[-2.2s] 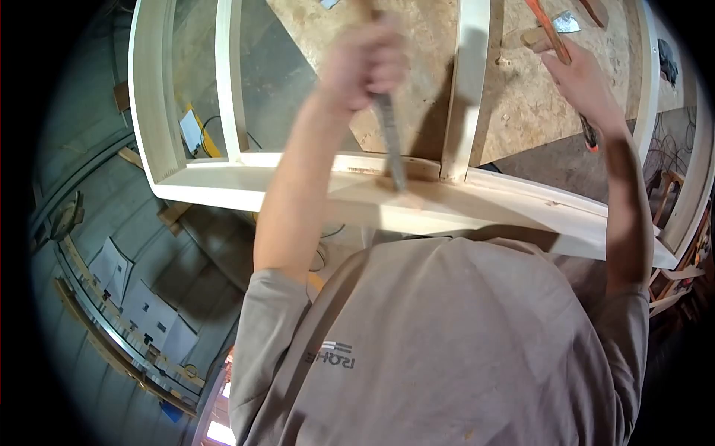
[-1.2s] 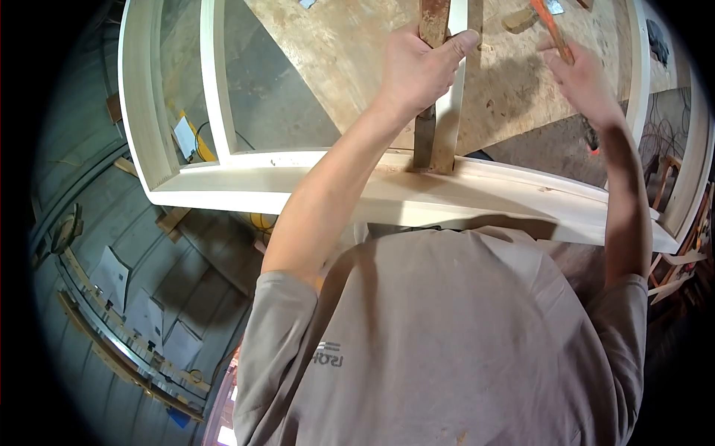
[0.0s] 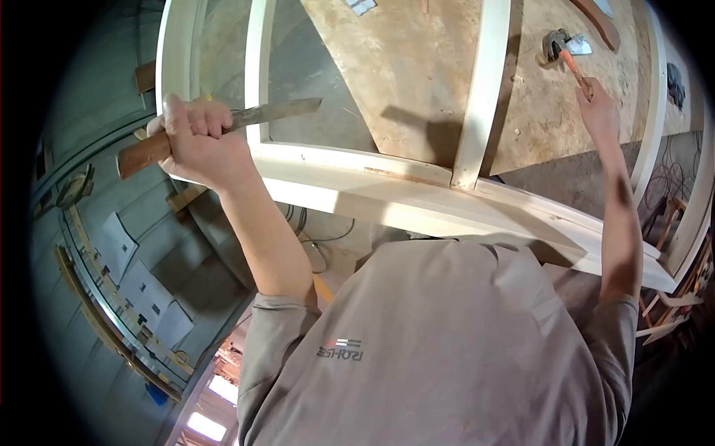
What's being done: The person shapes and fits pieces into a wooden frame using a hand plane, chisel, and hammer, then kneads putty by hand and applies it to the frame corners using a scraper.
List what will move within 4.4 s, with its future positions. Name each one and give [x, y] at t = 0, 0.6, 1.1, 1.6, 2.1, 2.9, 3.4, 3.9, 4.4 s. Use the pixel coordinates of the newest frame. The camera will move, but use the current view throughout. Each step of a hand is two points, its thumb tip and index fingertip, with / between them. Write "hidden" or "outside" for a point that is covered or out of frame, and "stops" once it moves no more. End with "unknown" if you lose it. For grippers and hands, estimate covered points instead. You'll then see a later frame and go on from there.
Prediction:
wood-handled chisel: [223, 125] [461, 35] [620, 22] [623, 30] stops
wooden hand plane: [595, 19] [595, 19] [595, 19] outside [450, 176] [353, 177] [347, 180] [363, 186] [363, 185]
left hand: [176, 95]/[182, 130] [361, 85]/[330, 47] [305, 221]/[294, 219] [350, 226]/[335, 223] [320, 183]/[290, 175] [328, 179]/[321, 175] [325, 181]/[322, 180] [333, 185]/[332, 185] [339, 188]/[335, 188]
right hand: [582, 87]/[585, 78] [510, 111]/[513, 98] [619, 34]/[631, 32] [606, 24]/[604, 3] [507, 168]/[494, 145] [391, 190]/[370, 177] [384, 191]/[369, 178] [404, 196]/[390, 183] [402, 199]/[387, 187]

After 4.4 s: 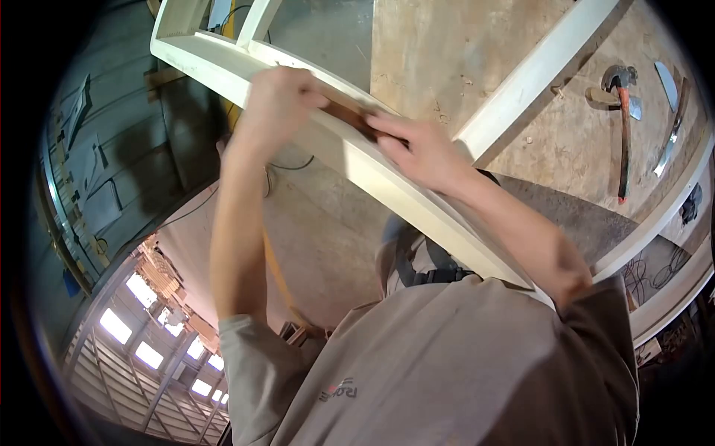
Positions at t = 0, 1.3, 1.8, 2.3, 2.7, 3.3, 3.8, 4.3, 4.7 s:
wooden hand plane: [346, 109] [435, 178] [422, 169] [469, 202] [568, 191] [587, 146] [479, 31] [476, 5] [534, 16]
left hand: [318, 100]/[314, 97] [396, 156]/[401, 154] [397, 151]/[393, 152] [449, 203]/[450, 203] [459, 122]/[468, 91] [441, 130]/[446, 123] [492, 76]/[488, 43] [472, 30]/outside [536, 65]/[551, 17]
right hand: [384, 142]/[373, 122] [472, 209]/[462, 190] [450, 195]/[441, 174] [496, 234]/[491, 209] [564, 243]/[563, 223] [574, 247]/[600, 207] [486, 210]/[575, 176] [509, 339]/[531, 339] [504, 354]/[521, 349]

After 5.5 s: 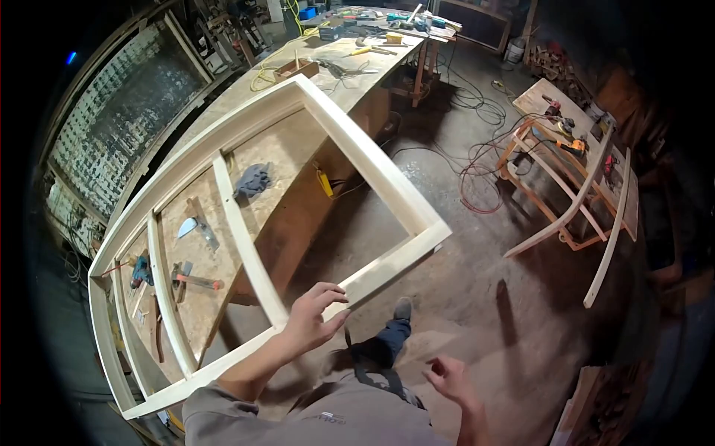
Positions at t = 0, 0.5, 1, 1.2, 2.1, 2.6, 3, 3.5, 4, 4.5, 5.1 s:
lump of tan putty in plastic wrap: hidden hidden hidden hidden hidden hidden [426, 12] [426, 12] [424, 13] outside [412, 10]
left hand: [345, 313]/[344, 300] [416, 170]/[413, 161] [440, 135]/[435, 128] [443, 107]/[441, 104] [390, 42]/[388, 43] [388, 36]/[386, 37] [382, 41]/[381, 42] [402, 51]/[396, 53] [412, 39]/[409, 41] [410, 25]/[408, 26] [407, 10]/[404, 10]
right hand: [426, 372]/[432, 363] [520, 255]/[521, 255] [488, 127]/[488, 126] [466, 109]/[465, 108] [395, 34]/[389, 28] [392, 30]/[385, 23] [397, 28]/[396, 22] [427, 7]/[430, 8] [425, 13]/[425, 13] outside [413, 8]/[408, 10]

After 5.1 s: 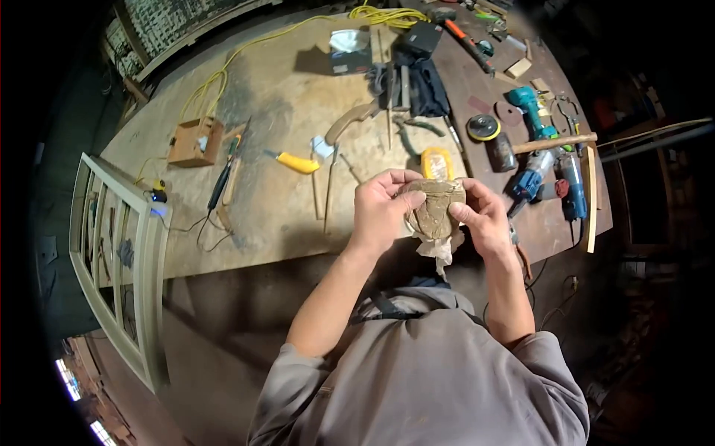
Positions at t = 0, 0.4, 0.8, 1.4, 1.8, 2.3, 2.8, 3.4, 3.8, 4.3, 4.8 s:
lump of tan putty in plastic wrap: [433, 210] [391, 224] [405, 227] [404, 245] [393, 251] [369, 246] [368, 242] [365, 259] [355, 249] [348, 270] [325, 279]
left hand: [420, 194]/[418, 178] [375, 215]/[378, 204] [402, 224]/[399, 214] [385, 223]/[399, 222] [367, 232]/[384, 225] [359, 240]/[355, 221] [374, 251]/[363, 229] [351, 264]/[358, 236] [365, 259]/[348, 236] [340, 266]/[338, 250] [298, 272]/[318, 255]
right hand: [449, 204]/[448, 184] [407, 226]/[412, 199] [416, 209]/[411, 202] [422, 232]/[411, 225] [417, 227]/[403, 227] [387, 261]/[384, 225] [390, 253]/[392, 237] [381, 240]/[381, 241] [377, 248]/[381, 241] [371, 260]/[372, 262] [346, 263]/[343, 261]

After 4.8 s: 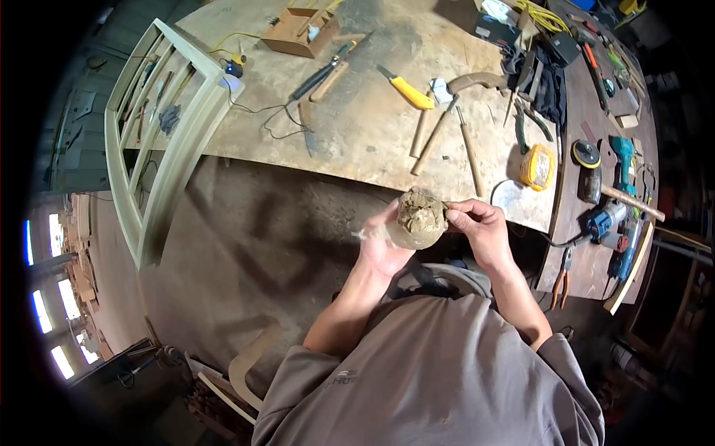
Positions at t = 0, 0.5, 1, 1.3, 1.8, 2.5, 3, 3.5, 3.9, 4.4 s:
lump of tan putty in plastic wrap: [418, 219] [359, 209] [421, 199] [460, 209] [453, 206] [224, 256] [167, 275] [137, 296] [129, 304] [104, 251]
small pinch of tan putty: hidden hidden hidden hidden hidden hidden [157, 263] [118, 207] [113, 215] [117, 189]
left hand: [391, 197]/[419, 190] [349, 211]/[368, 192] [428, 215]/[426, 179] [468, 234]/[460, 199] [467, 222]/[463, 196] [229, 251]/[236, 235] [163, 272]/[167, 263] [133, 296]/[137, 291] [126, 304]/[129, 299] [102, 252]/[105, 245]
right hand: [450, 212]/[446, 208] [386, 220]/[391, 202] [446, 216]/[451, 196] [483, 225]/[483, 212] [476, 195]/[469, 199] [231, 253]/[224, 251] [158, 258]/[156, 256] [118, 206]/[118, 206] [111, 214]/[113, 211] [116, 188]/[118, 186]

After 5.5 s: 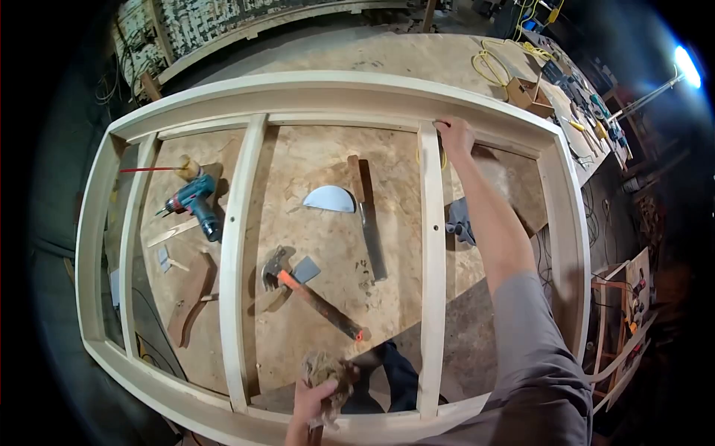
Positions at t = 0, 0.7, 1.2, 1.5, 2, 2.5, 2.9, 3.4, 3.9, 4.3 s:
lump of tan putty in plastic wrap: [327, 381] [322, 370] [311, 375] [306, 378] [300, 377] [301, 372] [297, 373] [303, 372] [302, 372] [297, 370]
small pinch of tan putty: [439, 125] [432, 113] [426, 117] stops
left hand: [336, 384]/[336, 361] [320, 375]/[333, 358] [303, 379]/[316, 356] [298, 383]/[311, 358] [291, 379]/[305, 357] [289, 372]/[304, 353] [285, 373]/[298, 353] [291, 371]/[307, 354] stops
right hand: [438, 123]/[439, 121] [424, 122]/[425, 122] [427, 127]/[427, 127] [429, 129]/[431, 129] [434, 123]/[432, 120] [425, 127]/[425, 130] [429, 122]/[431, 122] [435, 124]/[437, 125] [424, 118]/[422, 118] [425, 121]/[431, 119]

